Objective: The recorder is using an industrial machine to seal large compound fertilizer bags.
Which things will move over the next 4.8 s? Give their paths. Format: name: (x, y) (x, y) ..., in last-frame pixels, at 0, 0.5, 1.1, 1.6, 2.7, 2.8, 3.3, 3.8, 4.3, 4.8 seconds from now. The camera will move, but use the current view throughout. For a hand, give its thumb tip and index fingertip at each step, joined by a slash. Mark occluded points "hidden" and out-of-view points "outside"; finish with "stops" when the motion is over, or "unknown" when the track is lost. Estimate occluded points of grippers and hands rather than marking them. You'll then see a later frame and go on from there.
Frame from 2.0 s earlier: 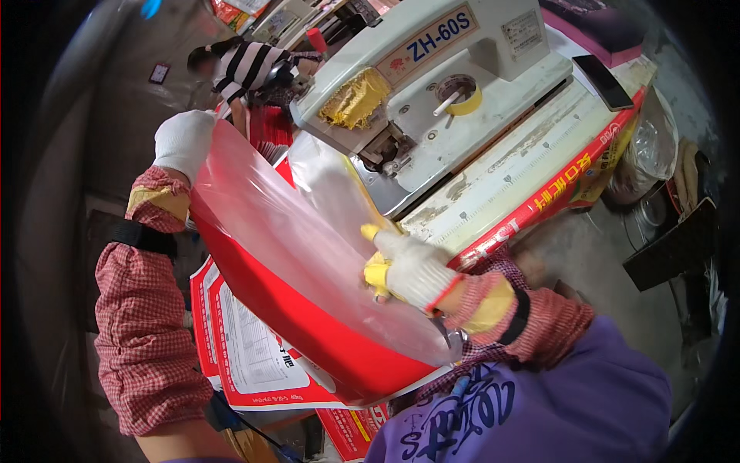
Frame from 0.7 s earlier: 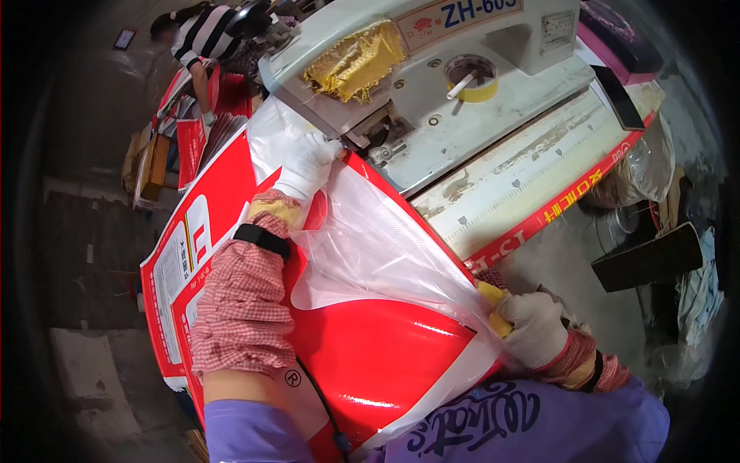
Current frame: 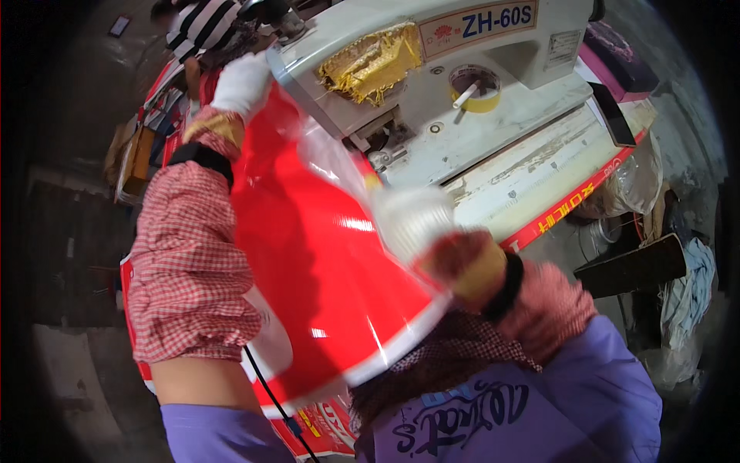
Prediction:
red LUXI fertilizer bag with clear liner: (306, 266) (295, 321) (270, 251) (283, 263) (255, 310) (254, 308) (242, 250) (267, 279) (275, 267) (271, 271)
left hand: (271, 77)/(273, 68) (407, 289)/(453, 241) (277, 350)/(306, 341) (363, 395)/(355, 383) (388, 426)/(385, 420) (381, 434)/(380, 428) (336, 393)/(321, 380) (450, 418)/(441, 409) (364, 460)/(350, 462) (466, 427)/(458, 409)
right hand: (404, 247)/(393, 220) (370, 189)/(368, 176) (361, 210)/(360, 193) (369, 204)/(373, 199) (381, 214)/(385, 200) (381, 216)/(386, 203) (379, 222)/(387, 216) (369, 224)/(361, 204) (349, 220)/(346, 198) (355, 222)/(362, 208)

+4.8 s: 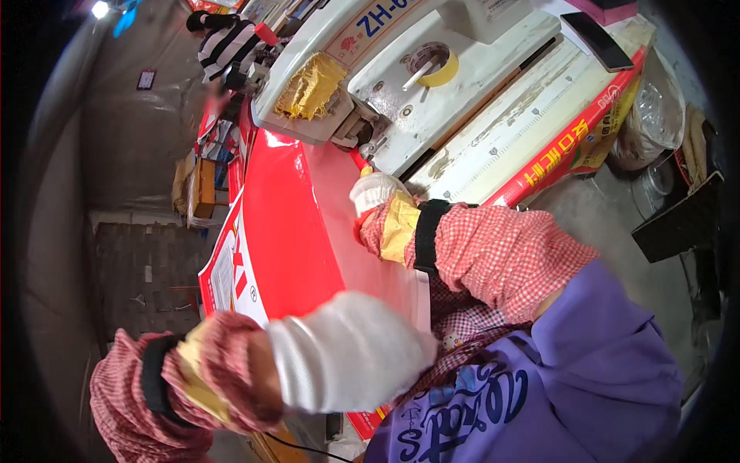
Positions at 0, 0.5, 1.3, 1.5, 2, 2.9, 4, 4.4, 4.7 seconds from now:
red LUXI fertilizer bag with clear liner: (277, 243) (283, 214) (269, 220) (278, 241) (273, 246) (270, 245) (238, 242) (234, 265) (151, 293)
left hand: (409, 370)/(409, 353) (396, 312)/(422, 280) (362, 240)/(347, 225) (372, 255)/(365, 249) (355, 268)/(352, 265) (374, 334)/(367, 321) (201, 324)/(179, 292) (224, 328)/(226, 330) (134, 343)/(119, 332)
right hand: (363, 205)/(368, 192) (373, 204)/(373, 191) (399, 229)/(404, 213) (396, 243)/(401, 195) (414, 242)/(410, 208) (416, 237)/(420, 249) (323, 203)/(319, 200) (276, 189)/(274, 181) (315, 145)/(315, 136)

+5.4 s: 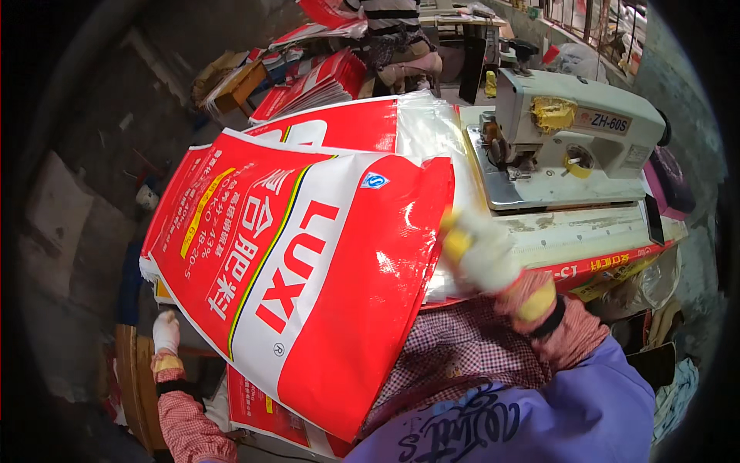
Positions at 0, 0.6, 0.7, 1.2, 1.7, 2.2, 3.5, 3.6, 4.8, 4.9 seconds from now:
red LUXI fertilizer bag with clear liner: (289, 249) (307, 274) (320, 256) (305, 267) (268, 307) (257, 389) (303, 395) stops
red LUXI fertilizer bag with clear liner: (306, 133) (306, 133) (306, 133) (306, 133) (306, 133) (306, 133) (306, 133) (306, 133) (269, 192) (270, 190)
left hand: (171, 316)/(170, 312) (395, 193)/(388, 188) (403, 169)/(389, 168) (237, 334)/(229, 331) (283, 443)/(280, 431) (317, 462)/(317, 457) (348, 455)/(347, 460) (349, 456)/(347, 460) (394, 274)/(386, 275) (392, 284)/(390, 280)
right hand: (448, 247)/(442, 232) (454, 236)/(454, 231) (477, 233)/(478, 225) (487, 230)/(461, 235) (390, 216)/(379, 221) (320, 325)/(307, 316) (354, 343)/(355, 342) (357, 348)/(358, 346) (435, 191)/(419, 208) (417, 202)/(410, 216)

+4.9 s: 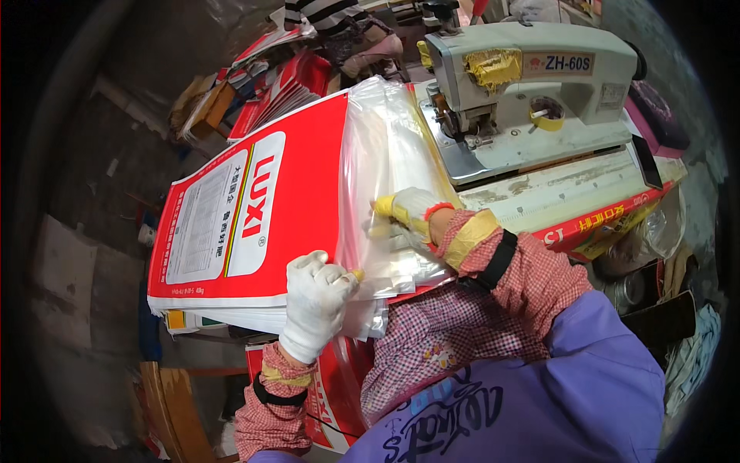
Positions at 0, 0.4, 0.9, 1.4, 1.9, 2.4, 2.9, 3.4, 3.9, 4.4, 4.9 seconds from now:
red LUXI fertilizer bag with clear liner: (249, 208) (249, 212) (249, 222) (250, 249) (252, 286) (256, 287) (283, 227) (285, 233) (264, 229) (333, 308) (332, 308)
left hand: (354, 283)/(350, 280) (338, 206)/(331, 211) (281, 249)/(274, 244) (317, 395)/(322, 392) (351, 178)/(361, 174) (328, 101)/(327, 100) outside/(280, 3) outside/(302, 7) (328, 8)/(320, 12) (420, 124)/(424, 120) (419, 141)/(422, 140)
right hand: (371, 196)/(372, 209) (346, 203)/(356, 204) (306, 376)/(319, 363) (368, 157)/(369, 151) (297, 242)/(291, 232) (290, 268)/(277, 253) (418, 301)/(405, 298) (431, 233)/(432, 191) (363, 229)/(362, 222) (525, 293)/(513, 275) (521, 306)/(520, 300)

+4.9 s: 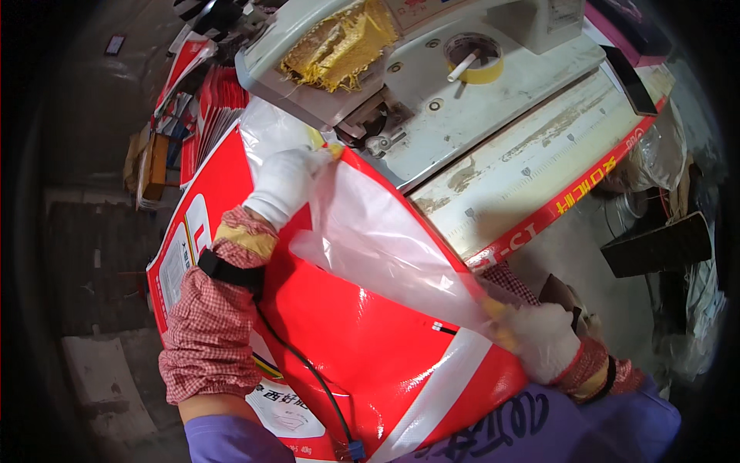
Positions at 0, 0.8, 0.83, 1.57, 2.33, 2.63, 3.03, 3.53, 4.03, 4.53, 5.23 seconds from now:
red LUXI fertilizer bag with clear liner: (324, 336) (331, 327) (334, 331) (319, 298) (297, 283) (324, 331) (293, 314) (281, 302) (267, 225) (301, 290) (233, 242)
left hand: (321, 160)/(326, 154) (357, 192)/(357, 173) (384, 212)/(389, 188) (378, 229)/(405, 183) (389, 430)/(383, 425) (444, 405)/(442, 404) (446, 392)/(439, 386) (405, 392)/(401, 389) (404, 363)/(387, 359) (465, 388)/(468, 372) (422, 334)/(423, 325)
right hand: (492, 333)/(493, 321) (380, 186)/(374, 177) (381, 187)/(378, 180) (362, 185)/(363, 178) (361, 208)/(359, 200) (394, 259)/(386, 246) (372, 209)/(373, 201) (366, 219)/(372, 215) (341, 206)/(350, 208) (351, 212)/(356, 205) (377, 196)/(378, 189)

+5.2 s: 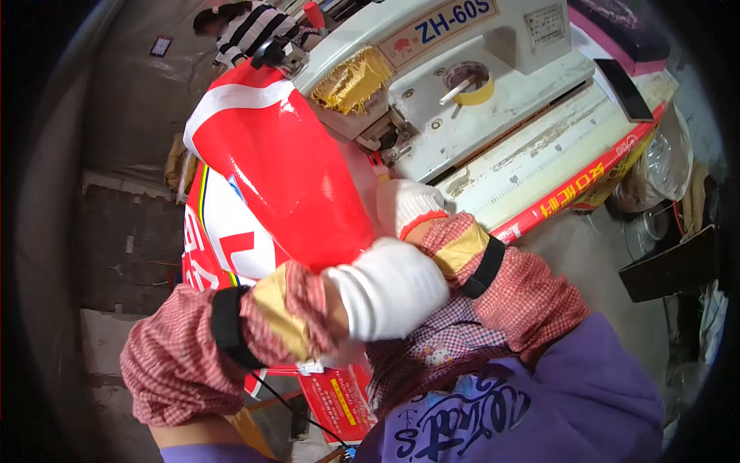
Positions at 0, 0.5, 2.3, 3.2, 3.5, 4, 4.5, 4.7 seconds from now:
red LUXI fertilizer bag with clear liner: (272, 203) (232, 216) (334, 417) (296, 403) stops
left hand: (406, 303)/(407, 296) (318, 212)/(317, 211) (433, 441)/(432, 442) (351, 417)/(345, 423) (306, 340)/(290, 333) (317, 275)/(312, 265) (277, 277)/(288, 279) (244, 285)/(251, 288)
right hand: (389, 199)/(391, 194) (360, 222)/(353, 174) (365, 339)/(361, 333) (351, 368)/(349, 366) (371, 393)/(371, 388) (326, 254)/(328, 257) (298, 291)/(308, 281) (323, 268)/(336, 259)

